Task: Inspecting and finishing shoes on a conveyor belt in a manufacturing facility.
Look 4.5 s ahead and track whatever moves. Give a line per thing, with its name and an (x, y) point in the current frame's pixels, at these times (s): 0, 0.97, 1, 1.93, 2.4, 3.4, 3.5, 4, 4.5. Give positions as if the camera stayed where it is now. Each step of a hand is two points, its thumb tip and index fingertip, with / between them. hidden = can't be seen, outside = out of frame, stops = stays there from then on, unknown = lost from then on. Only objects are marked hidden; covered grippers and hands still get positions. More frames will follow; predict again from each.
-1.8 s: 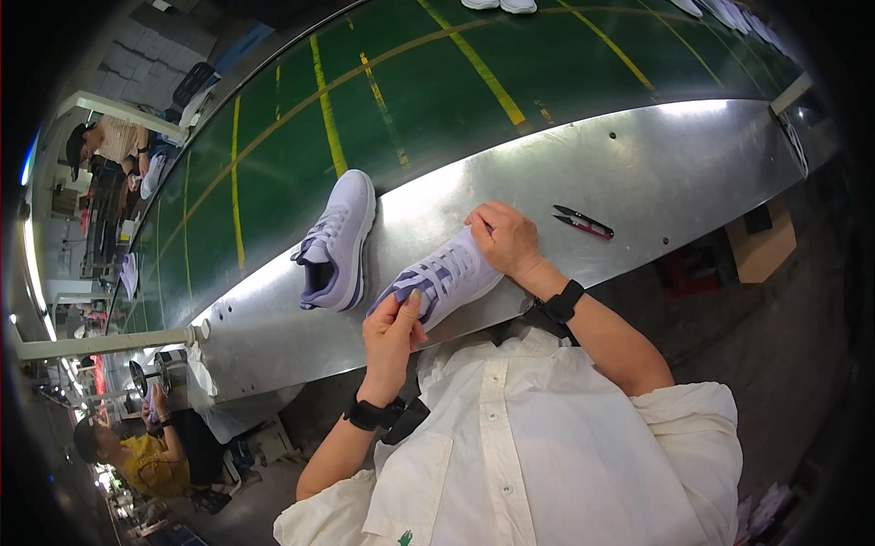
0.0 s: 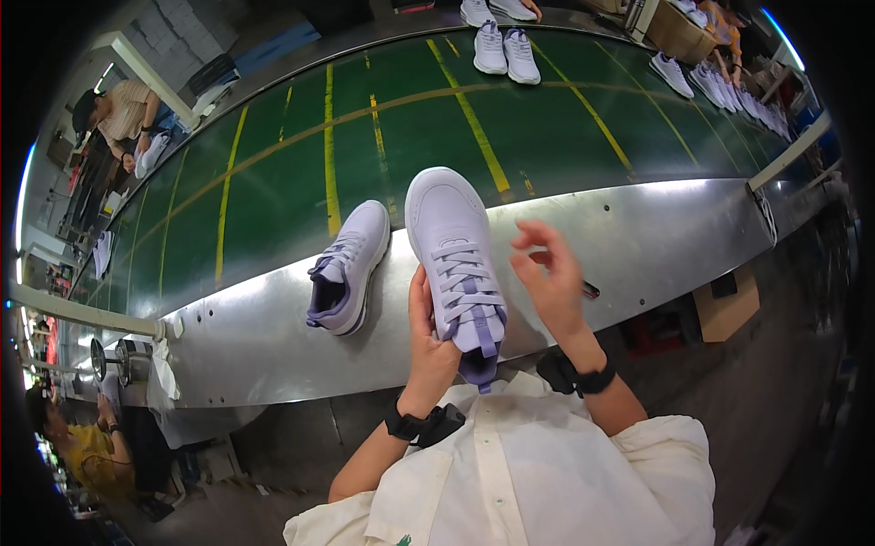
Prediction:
lavender sneaker, left foot: (349, 268) (349, 268) (349, 268) (325, 214) (241, 183) (241, 200) stops
lavender sneaker, right foot: (457, 270) (428, 284) (421, 286) (376, 231) (276, 180) (274, 173) stops
lavender sneaker, left foot: (521, 57) (521, 57) (521, 57) (521, 57) (521, 57) (507, 59) (499, 65) (452, 244) (482, 291)
lavender sneaker, right foot: (489, 49) (489, 49) (489, 49) (489, 49) (489, 49) (439, 38) (432, 43) (531, 254) (582, 282)
left hand: (479, 322)/(426, 263) (423, 302)/(408, 281) (418, 304)/(400, 280) (359, 290)/(339, 267) (282, 217)/(262, 209) (385, 231)/(386, 233) (380, 221)/(382, 223) (452, 274)/(446, 232) (479, 306)/(470, 280)
right hand: (505, 264)/(515, 227) (430, 298)/(423, 288) (424, 300)/(418, 290) (509, 250)/(504, 236) (531, 100)/(532, 92) (470, 71)/(476, 47) (467, 97)/(460, 74) (518, 277)/(503, 287) (528, 304)/(512, 282)

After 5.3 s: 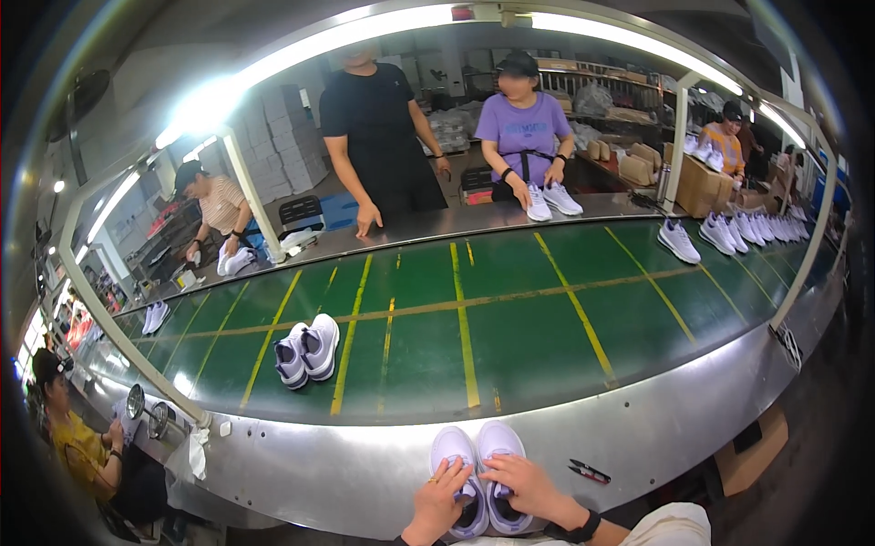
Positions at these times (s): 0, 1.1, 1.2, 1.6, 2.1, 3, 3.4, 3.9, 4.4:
lavender sneaker, left foot: (457, 478) (472, 460) (473, 457) (479, 452) (487, 451) (503, 462) (508, 456) (507, 422) (517, 422)
lavender sneaker, right foot: (505, 475) (520, 452) (522, 452) (529, 449) (535, 450) (548, 460) (554, 450) (553, 413) (562, 416)
left hand: (467, 498)/(471, 467) (483, 501)/(491, 470) (491, 503)/(501, 475) (504, 503)/(514, 482) (508, 497)/(518, 477) (508, 495)/(523, 468) (516, 489)/(481, 459) (511, 454)/(479, 426) (505, 463)/(484, 426)
right hand: (509, 490)/(482, 476) (517, 502)/(509, 483) (517, 506)/(511, 487) (530, 515)/(518, 495) (532, 506)/(523, 491) (547, 491)/(533, 478) (562, 471)/(569, 432) (566, 436)/(574, 407) (581, 423)/(582, 396)

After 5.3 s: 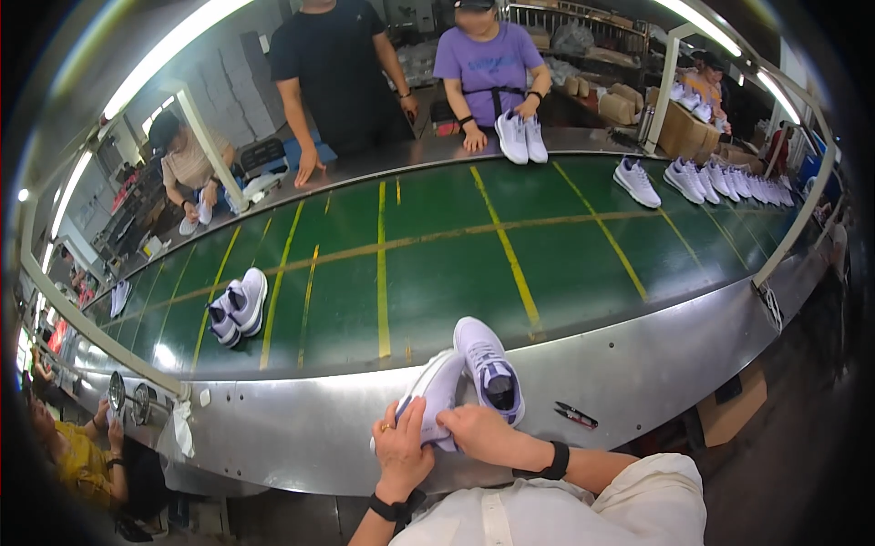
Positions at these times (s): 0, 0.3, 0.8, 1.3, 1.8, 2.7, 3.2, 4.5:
left hand: (419, 442)/(423, 400) (424, 445)/(430, 407) (427, 440)/(432, 405) (430, 441)/(430, 405) (410, 429)/(399, 381) (423, 436)/(426, 390) (422, 435)/(424, 389) (431, 424)/(389, 379)
right hand: (454, 432)/(443, 422) (452, 439)/(441, 429) (451, 439)/(442, 430) (454, 434)/(445, 426) (450, 416)/(442, 398) (447, 436)/(436, 421) (445, 433)/(434, 421) (462, 420)/(463, 397)

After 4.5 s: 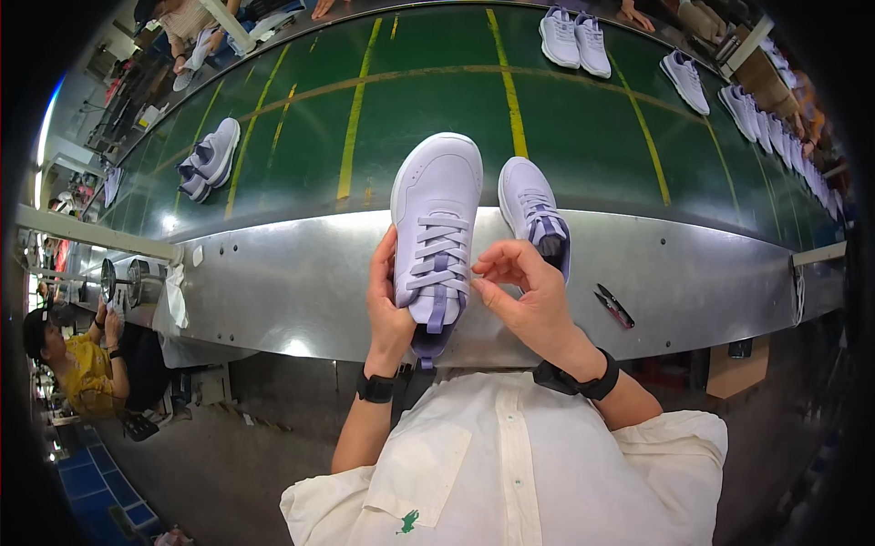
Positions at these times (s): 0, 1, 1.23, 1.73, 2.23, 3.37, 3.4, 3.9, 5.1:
lavender sneaker, left foot: (436, 239) (443, 256) (447, 252) stops
lavender sneaker, right foot: (533, 218) (506, 257) (510, 255) (514, 263) (534, 268) (546, 265) (545, 264) (542, 269) (531, 266)
left hand: (441, 283)/(397, 222) (441, 285)/(446, 236) (440, 288)/(445, 230) (493, 302)/(483, 228) (532, 300)/(511, 240) (547, 294)/(560, 260) (545, 294)/(561, 266) (543, 290)/(537, 263) (510, 272)/(513, 246)
right hand: (478, 285)/(484, 256) (519, 341)/(525, 317) (537, 305)/(544, 280) (538, 299)/(545, 253) (556, 299)/(564, 254) (556, 307)/(574, 270) (556, 303)/(573, 267) (551, 303)/(568, 263) (537, 312)/(551, 275)

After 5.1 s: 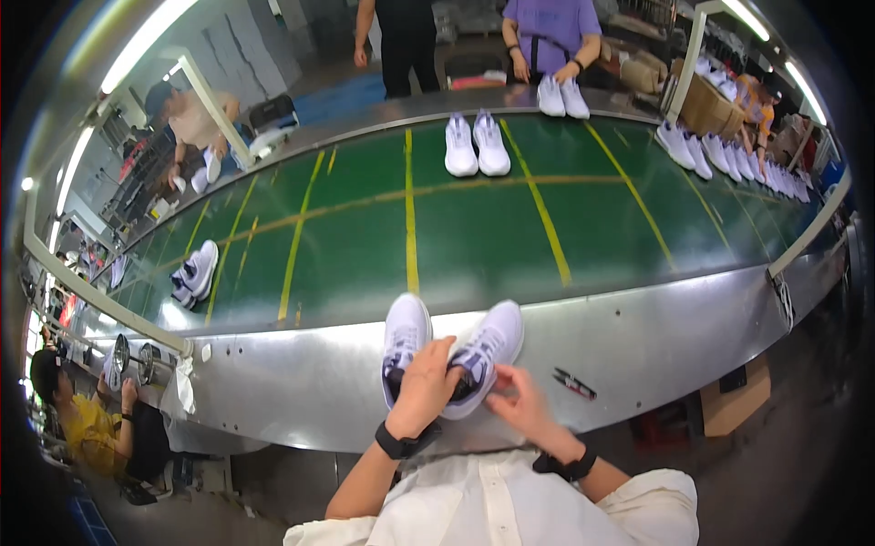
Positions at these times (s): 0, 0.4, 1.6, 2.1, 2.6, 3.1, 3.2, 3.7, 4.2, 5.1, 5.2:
lavender sneaker, right foot: (481, 358) (487, 347) (488, 373) (488, 374) (490, 377) (484, 392) (486, 397) (492, 402) (491, 402) (481, 376) (495, 345)
left hand: (456, 366)/(456, 344) (470, 366)/(481, 369) (452, 381)/(467, 391) (468, 389)/(473, 392) (466, 388)/(473, 395) (474, 399)/(478, 405) (476, 402)/(481, 410) (477, 399)/(483, 407) (479, 403)/(484, 408) (461, 388)/(470, 395) (448, 375)/(463, 380)
right hand: (489, 396)/(499, 363) (516, 298)/(527, 280) (509, 388)/(513, 368) (489, 400)/(490, 383) (493, 398)/(485, 386) (506, 375)/(501, 357) (504, 375)/(500, 356) (487, 382)/(477, 369) (484, 390)/(480, 385) (513, 354)/(511, 329) (535, 325)/(542, 295)

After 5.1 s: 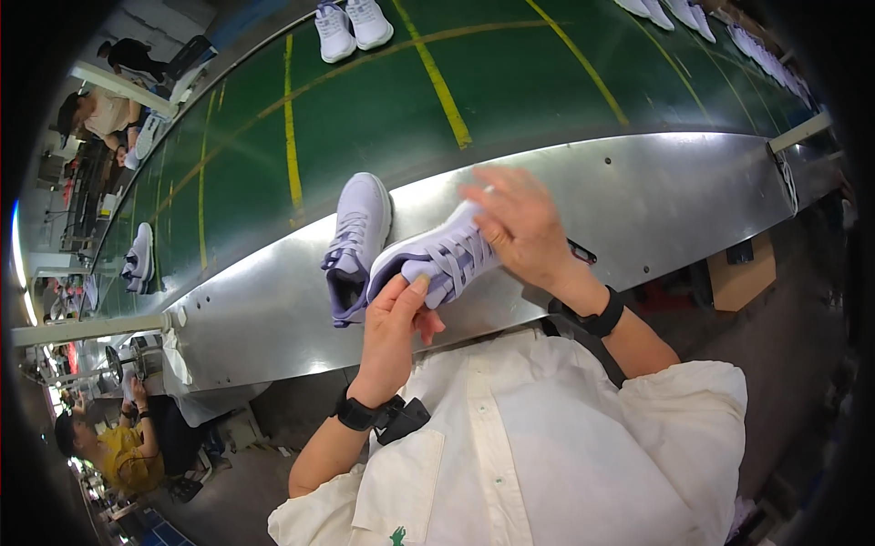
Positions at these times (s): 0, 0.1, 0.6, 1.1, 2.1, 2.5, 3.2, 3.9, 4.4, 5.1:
lavender sneaker, right foot: (440, 259) (448, 219) (454, 218) (454, 252) (457, 249) (462, 261) (454, 273) (475, 286) (474, 254) (421, 198)
left hand: (419, 279)/(432, 285) (396, 267)/(418, 269) (392, 276)/(413, 272) (421, 275)/(432, 280) (434, 271)/(440, 276) (440, 277)/(444, 280) (440, 282)/(445, 277) (456, 297)/(460, 290) (433, 275)/(441, 271) (351, 273)/(331, 248)
right hand: (476, 226)/(468, 196) (496, 187)/(498, 149) (491, 143)/(477, 143) (489, 215)/(501, 187) (467, 268)/(464, 252) (496, 232)/(487, 217) (466, 239)/(466, 227) (480, 262)/(471, 249) (533, 197)/(526, 175) (457, 217)/(444, 177)

